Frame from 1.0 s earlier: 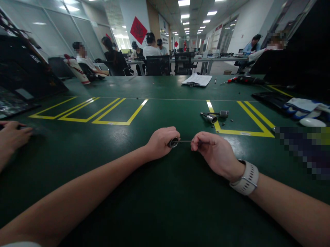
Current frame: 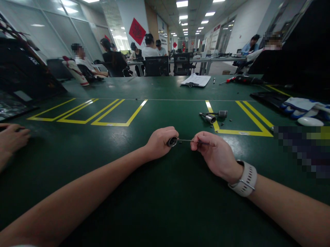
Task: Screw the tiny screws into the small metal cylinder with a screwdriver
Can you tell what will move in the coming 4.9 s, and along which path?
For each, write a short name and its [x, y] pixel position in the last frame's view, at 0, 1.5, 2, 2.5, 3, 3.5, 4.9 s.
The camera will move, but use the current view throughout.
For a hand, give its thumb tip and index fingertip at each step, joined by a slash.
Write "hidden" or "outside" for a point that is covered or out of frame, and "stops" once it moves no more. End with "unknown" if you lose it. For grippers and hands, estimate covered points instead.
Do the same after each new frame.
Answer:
small metal cylinder: [172, 142] [173, 142] [172, 140] [171, 131] [171, 137] [173, 142] [173, 142]
purple-handled screwdriver: [197, 142] [197, 146] [200, 147] [201, 144] [196, 146] [195, 150] [198, 150]
left hand: [173, 140]/[175, 143] [171, 140]/[175, 142] [169, 139]/[173, 141] [173, 135]/[175, 128] [177, 139]/[174, 137] [177, 141]/[175, 143] [174, 143]/[175, 144]
right hand: [198, 138]/[196, 142] [193, 142]/[191, 150] [197, 143]/[197, 153] [200, 141]/[198, 149] [192, 144]/[189, 153] [188, 149]/[185, 156] [192, 149]/[188, 156]

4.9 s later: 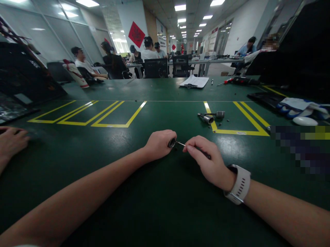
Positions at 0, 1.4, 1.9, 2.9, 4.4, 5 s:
small metal cylinder: [172, 143] [172, 146] [173, 146] [173, 147] [170, 140] [167, 138]
purple-handled screwdriver: [195, 149] [194, 142] [194, 144] [195, 144] [199, 142] [199, 137]
right hand: [189, 148]/[185, 155] [195, 138]/[193, 143] [193, 140]/[189, 146] [193, 140]/[191, 148] [199, 137]/[197, 145] [198, 133]/[196, 139]

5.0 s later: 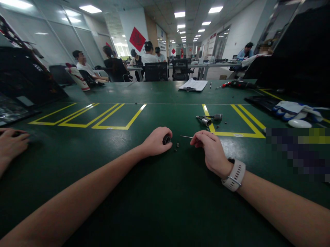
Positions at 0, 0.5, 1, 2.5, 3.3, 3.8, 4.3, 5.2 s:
small metal cylinder: [167, 139] [168, 141] [169, 142] [171, 242] [166, 189] [167, 190] [169, 200] [167, 200]
purple-handled screwdriver: [197, 139] [199, 136] [201, 135] [206, 175] [212, 198] outside outside outside
tiny black screw: [175, 150] [175, 151] [175, 151] [184, 227] stops
left hand: [171, 144]/[171, 139] [179, 148]/[178, 143] [176, 147]/[179, 139] outside/[179, 245] [169, 204]/[175, 177] [168, 202]/[175, 175] [174, 206]/[177, 189] [171, 201]/[178, 187]
right hand: [196, 135]/[193, 140] [199, 134]/[196, 138] [201, 133]/[199, 136] [207, 154]/[196, 174] [192, 184]/[196, 208] outside outside/[184, 246] outside

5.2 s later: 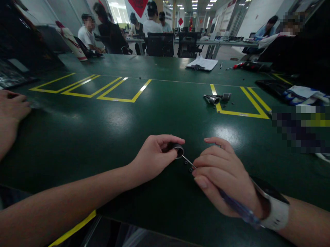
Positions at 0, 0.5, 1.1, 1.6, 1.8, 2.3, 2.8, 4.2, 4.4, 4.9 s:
small metal cylinder: [177, 151] [176, 148] [176, 143] [181, 147] [183, 148] [180, 150] [178, 149] [184, 150] [184, 151] [183, 154]
purple-handled screwdriver: [217, 188] [218, 153] [216, 174] [213, 187] [211, 188] [207, 193] [221, 190] [220, 186] [219, 189] [217, 194]
left hand: [181, 151]/[187, 143] [181, 150]/[185, 142] [178, 148]/[181, 136] [184, 156]/[183, 140] [185, 156]/[183, 142] [181, 152]/[183, 145] [181, 149]/[181, 144] [186, 152]/[188, 140] [186, 152]/[189, 142] [186, 154]/[190, 146]
right hand: [195, 176]/[194, 181] [202, 140]/[201, 160] [201, 160]/[200, 174] [194, 173]/[193, 179] [191, 175]/[192, 180] [186, 177]/[190, 184] [201, 175]/[196, 185] [200, 172]/[199, 178] [198, 172]/[198, 179] [195, 176]/[197, 185]

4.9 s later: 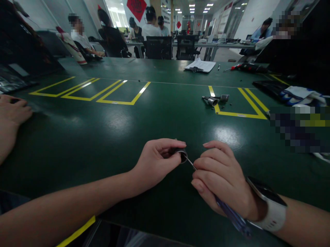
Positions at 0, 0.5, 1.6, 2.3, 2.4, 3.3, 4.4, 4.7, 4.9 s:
small metal cylinder: [181, 156] [181, 155] [173, 122] [176, 114] [177, 116] [178, 120] [177, 118] [178, 120] [176, 116]
purple-handled screwdriver: [214, 194] [209, 198] [214, 119] [200, 119] [198, 121] [203, 122] [201, 124] [202, 120] [200, 118]
left hand: [184, 155]/[188, 147] [182, 153]/[188, 146] [175, 128]/[179, 117] [181, 116]/[178, 117] [180, 116]/[178, 117] [180, 118]/[179, 121] [181, 117]/[179, 119] [180, 118]/[179, 121] [184, 117]/[179, 119]
right hand: [193, 177]/[196, 186] [185, 183]/[196, 189] [200, 115]/[198, 118] [193, 118]/[189, 117] [191, 122]/[187, 121] [195, 121]/[192, 124] [193, 124]/[188, 125] [198, 117]/[196, 120] [200, 115]/[198, 116]

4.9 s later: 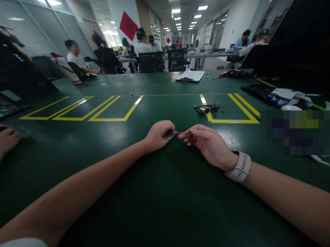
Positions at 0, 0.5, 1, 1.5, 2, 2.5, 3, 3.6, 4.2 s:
left hand: [176, 133]/[172, 135] [174, 133]/[171, 135] [175, 132]/[171, 134] [172, 134]/[176, 129] [177, 135]/[172, 129] [177, 136]/[173, 134] [176, 136]/[172, 134] [176, 135]/[173, 138] [174, 135]/[173, 137]
right hand: [191, 131]/[189, 133] [188, 135]/[184, 137] [191, 133]/[189, 136] [188, 134]/[185, 135] [187, 136]/[184, 138] [186, 137]/[181, 137] [187, 138]/[182, 140] [192, 132]/[190, 135] [191, 134]/[189, 137]

